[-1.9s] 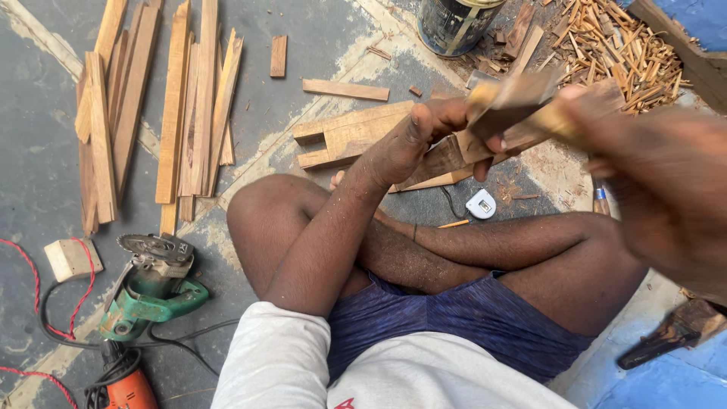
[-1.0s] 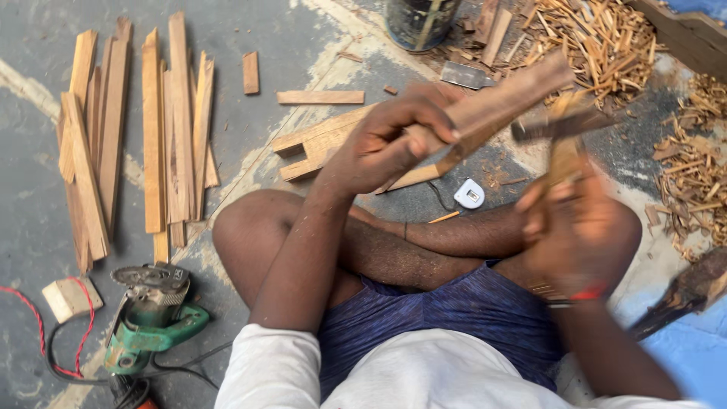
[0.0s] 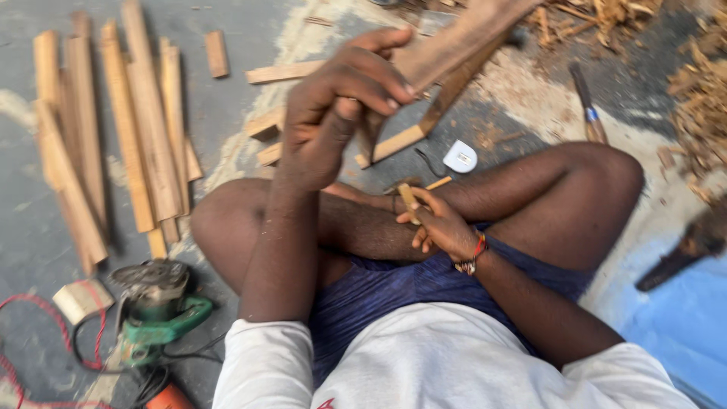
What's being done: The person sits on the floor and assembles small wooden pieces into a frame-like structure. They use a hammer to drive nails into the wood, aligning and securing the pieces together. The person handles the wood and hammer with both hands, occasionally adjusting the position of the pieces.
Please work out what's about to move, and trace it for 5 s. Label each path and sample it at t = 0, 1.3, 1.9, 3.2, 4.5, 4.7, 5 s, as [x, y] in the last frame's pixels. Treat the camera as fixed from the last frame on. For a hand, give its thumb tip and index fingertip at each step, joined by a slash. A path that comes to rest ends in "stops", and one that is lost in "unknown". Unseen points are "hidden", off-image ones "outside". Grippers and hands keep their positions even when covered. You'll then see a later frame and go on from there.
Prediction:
rectangular wooden frame: [449, 59] [419, 19] [455, 12] [429, 8] [433, 14] stops
left hand: [354, 107]/[385, 113] [374, 156]/[365, 119] [384, 116]/[376, 103] [385, 87]/[394, 65] [371, 74]/[375, 80] [373, 75]/[379, 79] [368, 70]/[381, 67]
right hand: [413, 205]/[408, 193] [557, 113]/[563, 104] [554, 99]/[556, 90] [464, 86]/[494, 71] [399, 221]/[406, 194] [397, 202]/[404, 170] [405, 183]/[408, 169]

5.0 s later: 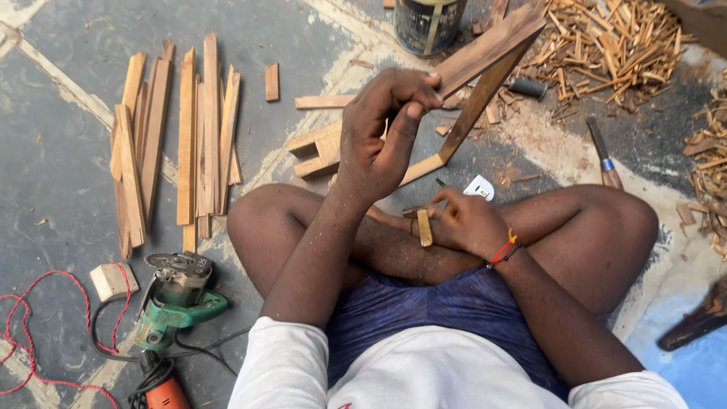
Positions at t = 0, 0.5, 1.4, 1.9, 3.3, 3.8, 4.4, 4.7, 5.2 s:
wooden-handled hammer: [424, 225] [429, 216] [537, 307] [547, 300] outside outside outside outside outside
rectangular wooden frame: [479, 62] [472, 73] [488, 80] [495, 97] [443, 93] [406, 115] stops
small metal nail: [423, 107] [419, 96] hidden hidden [426, 121] [346, 94] [395, 73] hidden hidden
left hand: [417, 104]/[427, 104] [398, 96]/[410, 94] [414, 72]/[423, 78] [413, 95]/[422, 96] [405, 112]/[416, 116] [327, 90]/[337, 87] [371, 72]/[385, 68] [372, 65]/[389, 64] [376, 65]/[394, 65]
right hand: [430, 216]/[434, 203] [435, 225]/[429, 235] [611, 363]/[569, 335] [608, 352]/[571, 325] outside [372, 4]/outside [373, 18]/outside [372, 27]/outside [373, 30]/outside

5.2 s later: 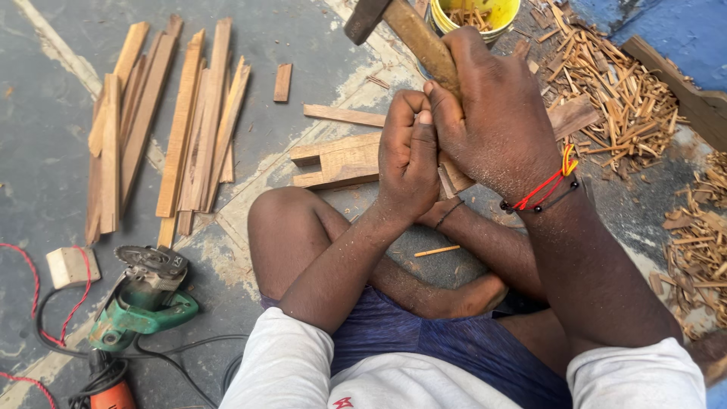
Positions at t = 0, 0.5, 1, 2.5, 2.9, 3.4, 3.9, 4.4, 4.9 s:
wooden-handled hammer: [420, 41] [419, 38] [416, 42] [421, 47] [423, 52] [419, 53] [421, 51] [418, 52] [413, 59]
left hand: [423, 116]/[438, 118] [419, 118]/[434, 114] [419, 116]/[431, 112] [423, 175]/[422, 172] [435, 179]/[434, 165] [436, 195]/[429, 196] [420, 177]/[413, 170] [453, 195]/[430, 161] [452, 197]/[431, 163]
right hand: [431, 88]/[447, 51] [432, 84]/[448, 52] [431, 88]/[448, 59] [429, 91]/[450, 62] [429, 92]/[448, 67] [425, 92]/[446, 72] [427, 90]/[444, 66] [424, 90]/[443, 71] [421, 94]/[438, 75]

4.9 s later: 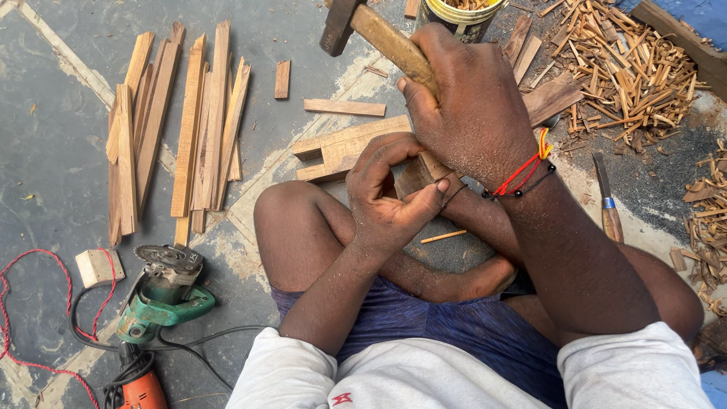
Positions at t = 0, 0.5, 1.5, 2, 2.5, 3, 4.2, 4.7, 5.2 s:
wooden-handled hammer: [392, 44] [390, 52] [395, 48] [396, 47] [399, 48] [402, 48] [467, 35] [571, 149] [550, 167]
rectangular wooden frame: [432, 166] [434, 167] [445, 173] [451, 173] [455, 175] [459, 176] [475, 167] [500, 152] [539, 126]
left hand: [442, 183]/[419, 149] [444, 183]/[421, 147] [421, 166]/[427, 162] [430, 172]/[430, 159] [431, 171]/[430, 159] [429, 175]/[431, 164] [439, 173]/[438, 162] [447, 170]/[431, 130] [450, 166]/[435, 127]
right hand: [403, 80]/[418, 59] [400, 84]/[415, 59] [405, 79]/[419, 60] [405, 80]/[422, 58] [408, 84]/[424, 63] [409, 84]/[426, 60] [455, 50]/[460, 30] [573, 194]/[594, 139] [567, 208]/[585, 152]

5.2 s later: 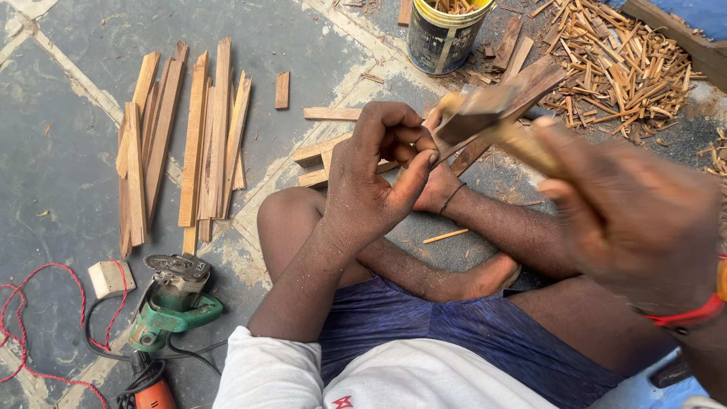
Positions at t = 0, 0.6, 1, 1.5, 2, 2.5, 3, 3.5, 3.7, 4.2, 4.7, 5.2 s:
wooden-handled hammer: [525, 145] [532, 83] [449, 1] [412, 13] [408, 26] [407, 30] [572, 101] [518, 165] [629, 133] [511, 154] [493, 136] [493, 145]
rectangular wooden frame: [505, 105] [475, 115] [449, 133] [438, 144] [433, 163] [434, 175] [494, 126] [526, 108] [485, 138] [524, 109] stops
small metal nail: [441, 157] [435, 152] [431, 151] [430, 159] [429, 166] [430, 182] [439, 178] [445, 176] [448, 175] hidden hidden hidden
left hand: [431, 153]/[413, 116] [426, 148]/[408, 108] [419, 151]/[402, 111] [444, 184]/[421, 139] [453, 197]/[458, 173] [448, 228]/[464, 188] [460, 219]/[465, 184] [467, 223]/[478, 186] [469, 215]/[477, 180] [475, 213]/[485, 179] [471, 202]/[483, 171] [473, 200]/[483, 170]
right hand: [545, 185]/[557, 128] [534, 116]/[546, 62] [429, 4]/outside [419, 35]/outside [415, 47]/[416, 7] [423, 51]/[421, 13] [547, 155]/[576, 90] [555, 214]/[558, 159] [582, 209]/[584, 148] [556, 206]/[542, 148] [532, 191]/[514, 128] [545, 186]/[520, 129]

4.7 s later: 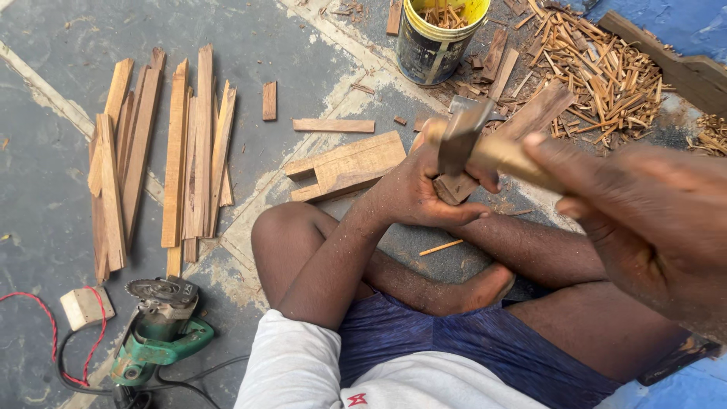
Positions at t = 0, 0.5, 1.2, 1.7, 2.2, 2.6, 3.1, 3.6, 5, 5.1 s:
wooden-handled hammer: [509, 159] [513, 169] [481, 145] [533, 143] [551, 199] [544, 197] [621, 206] [552, 204] [543, 192] [549, 194]
rectangular wooden frame: [528, 122] [526, 123] [541, 104] [537, 114] [529, 125] [537, 124] [531, 131] [538, 130] [538, 114] [539, 116]
left hand: [479, 219]/[488, 187] [478, 216]/[486, 186] [484, 212]/[490, 176] [484, 211]/[486, 191] [485, 233]/[476, 184] [480, 220]/[495, 186] [492, 241]/[497, 197] [495, 234]/[509, 184] [461, 205]/[486, 189] [461, 205]/[489, 184]
right hand: [549, 213]/[531, 152] [565, 209]/[540, 155] [533, 165]/[487, 123] [580, 187]/[566, 117] [564, 239]/[581, 189] [567, 236]/[583, 186] [609, 247]/[620, 205] [592, 251]/[595, 201] [585, 237]/[580, 178] [586, 236]/[582, 180]

